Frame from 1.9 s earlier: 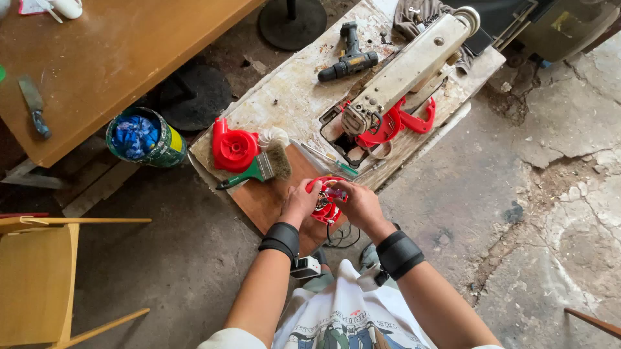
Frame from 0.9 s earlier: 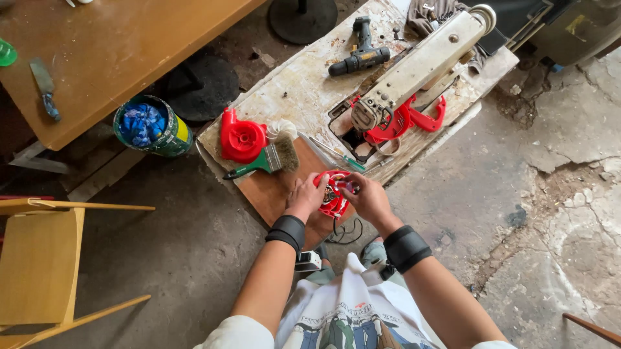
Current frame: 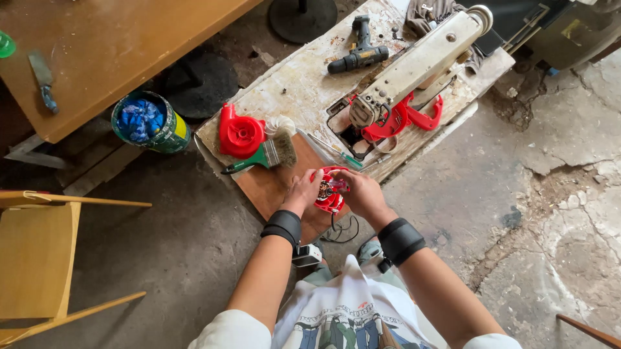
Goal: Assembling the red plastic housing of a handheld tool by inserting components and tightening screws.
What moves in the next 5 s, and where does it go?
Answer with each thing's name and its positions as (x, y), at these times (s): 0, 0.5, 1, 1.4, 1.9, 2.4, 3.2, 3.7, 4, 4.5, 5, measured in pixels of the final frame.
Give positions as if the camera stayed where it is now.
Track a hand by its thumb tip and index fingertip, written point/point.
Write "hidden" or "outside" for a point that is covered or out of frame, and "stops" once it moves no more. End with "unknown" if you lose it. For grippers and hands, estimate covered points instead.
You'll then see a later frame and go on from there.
small purple-handled screwdriver: (339, 185) (343, 179) (337, 182) (339, 182) (337, 181) (336, 185) (339, 181) (338, 197) (334, 199) (331, 200) (328, 202)
right hand: (338, 190)/(335, 177) (339, 182)/(345, 172) (335, 188)/(338, 174) (337, 187)/(337, 175) (335, 187)/(337, 174) (337, 190)/(330, 177) (336, 179)/(346, 180) (337, 204)/(336, 192) (333, 205)/(331, 194) (332, 205)/(329, 196) (333, 207)/(328, 198)

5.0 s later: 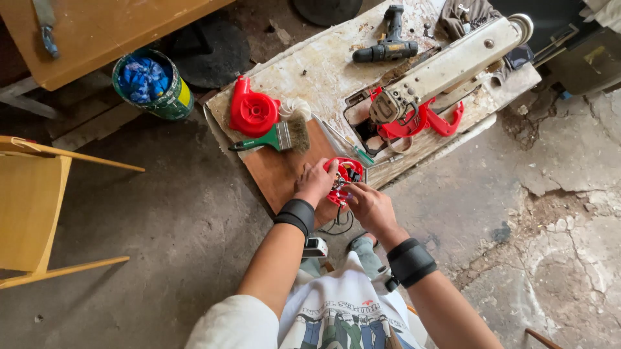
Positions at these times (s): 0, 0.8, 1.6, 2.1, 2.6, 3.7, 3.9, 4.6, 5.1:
small purple-handled screwdriver: (343, 194) (345, 192) (352, 171) (353, 173) (351, 173) (351, 171) (352, 169) (360, 184) (358, 182)
left hand: (336, 162)/(327, 160) (337, 161)/(327, 158) (335, 161)/(326, 159) (336, 161)/(327, 159) (336, 161)/(326, 158) (335, 162)/(326, 160) (335, 163)/(326, 160) (338, 184)/(322, 161) (340, 182)/(319, 160)
right hand: (347, 199)/(342, 190) (347, 198)/(352, 185) (349, 176)/(352, 166) (349, 179)/(348, 167) (349, 178)/(347, 166) (346, 174)/(354, 170) (345, 170)/(360, 176) (359, 181)/(364, 177) (351, 185)/(356, 177)

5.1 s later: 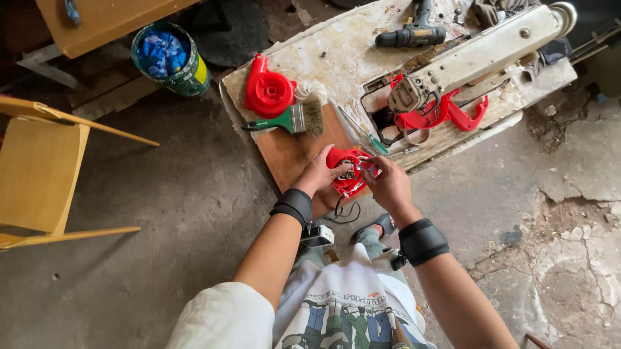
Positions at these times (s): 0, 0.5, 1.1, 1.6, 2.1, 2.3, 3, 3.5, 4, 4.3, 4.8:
left hand: (350, 168)/(331, 144) (348, 159)/(338, 144) (348, 157)/(338, 144) (348, 158)/(339, 144) (350, 157)/(339, 144) (351, 158)/(340, 144) (353, 157)/(343, 144) (353, 158)/(345, 146) (353, 154)/(343, 140) stops
right hand: (362, 171)/(368, 163) (361, 169)/(366, 159) (362, 169)/(366, 159) (362, 170)/(360, 159) (361, 168)/(365, 154) (362, 169)/(364, 156) (358, 164)/(366, 157) (361, 161)/(368, 162) (369, 155)/(370, 161) (378, 178)/(382, 174) (354, 185)/(359, 177)

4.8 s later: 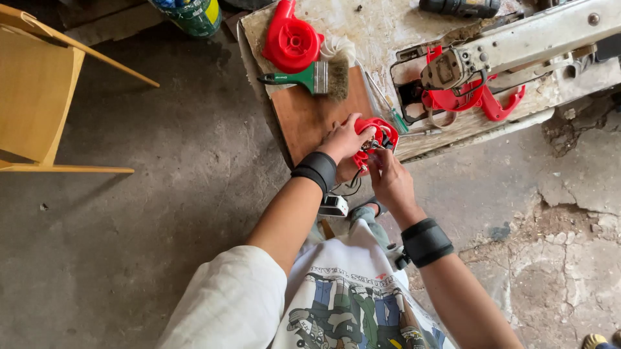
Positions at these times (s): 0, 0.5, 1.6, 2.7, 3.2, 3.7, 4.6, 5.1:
red motor housing with black cord: (374, 143) (378, 143) (378, 139) (373, 151) (337, 161) (305, 170) (344, 119) (411, 82)
small purple-handled screwdriver: hidden hidden hidden hidden hidden hidden (527, 95) (548, 138)
left hand: (375, 130)/(359, 113) (376, 130)/(354, 114) (382, 135)/(351, 124) (370, 141)/(352, 131) unknown
right hand: (369, 161)/(376, 153) (372, 160)/(380, 153) (383, 157)/(379, 165) (385, 236)/(375, 227) (438, 202)/(430, 194) (501, 96)/(505, 88) (521, 96)/(523, 93) (543, 134)/(545, 136)

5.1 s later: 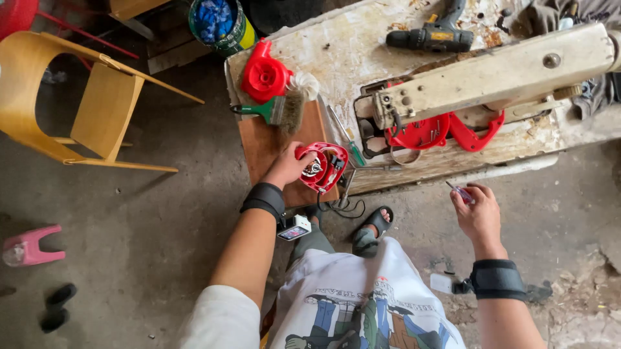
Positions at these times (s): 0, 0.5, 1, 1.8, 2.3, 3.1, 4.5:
red motor housing with black cord: (321, 166) (323, 170) (319, 177) (268, 212) (271, 227) (272, 223) (257, 219)
small purple-handled screwdriver: (463, 194) (446, 197) (443, 201) (451, 158) hidden hidden (428, 188)
red U-shaped handle cover: (475, 141) (475, 141) (475, 141) (475, 141) (453, 131) (439, 147) (378, 218)
left hand: (314, 155)/(302, 147) (313, 157)/(302, 150) (307, 172)/(299, 162) (264, 216)/(246, 200) (267, 229)/(246, 215) (261, 217)/(246, 209) (244, 226)/(227, 205)
right hand: (454, 192)/(462, 190) (436, 196)/(448, 193) (435, 200)/(445, 198) (445, 162)/(449, 160) (428, 162)/(437, 145) (443, 150)/(461, 141) (418, 191)/(422, 186)

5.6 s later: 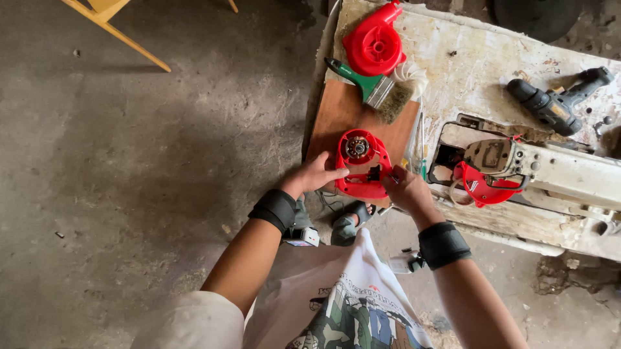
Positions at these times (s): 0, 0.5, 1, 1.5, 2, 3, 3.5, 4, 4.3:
small purple-handled screwdriver: (396, 177) (396, 166) (394, 163) (394, 163) (394, 165) (392, 158) (393, 164) (392, 176) (391, 177)
left hand: (346, 172)/(331, 154) (342, 167)/(335, 163) (339, 179)/(333, 181) (338, 179)/(333, 180) (340, 170)/(328, 166) stops
right hand: (384, 178)/(388, 177) (382, 164)/(395, 162) (379, 165)/(389, 160) (379, 167)/(388, 160) (380, 162)/(386, 165) (378, 161)/(392, 159) (382, 162)/(383, 167) (375, 182)/(379, 180) (377, 180)/(379, 179)

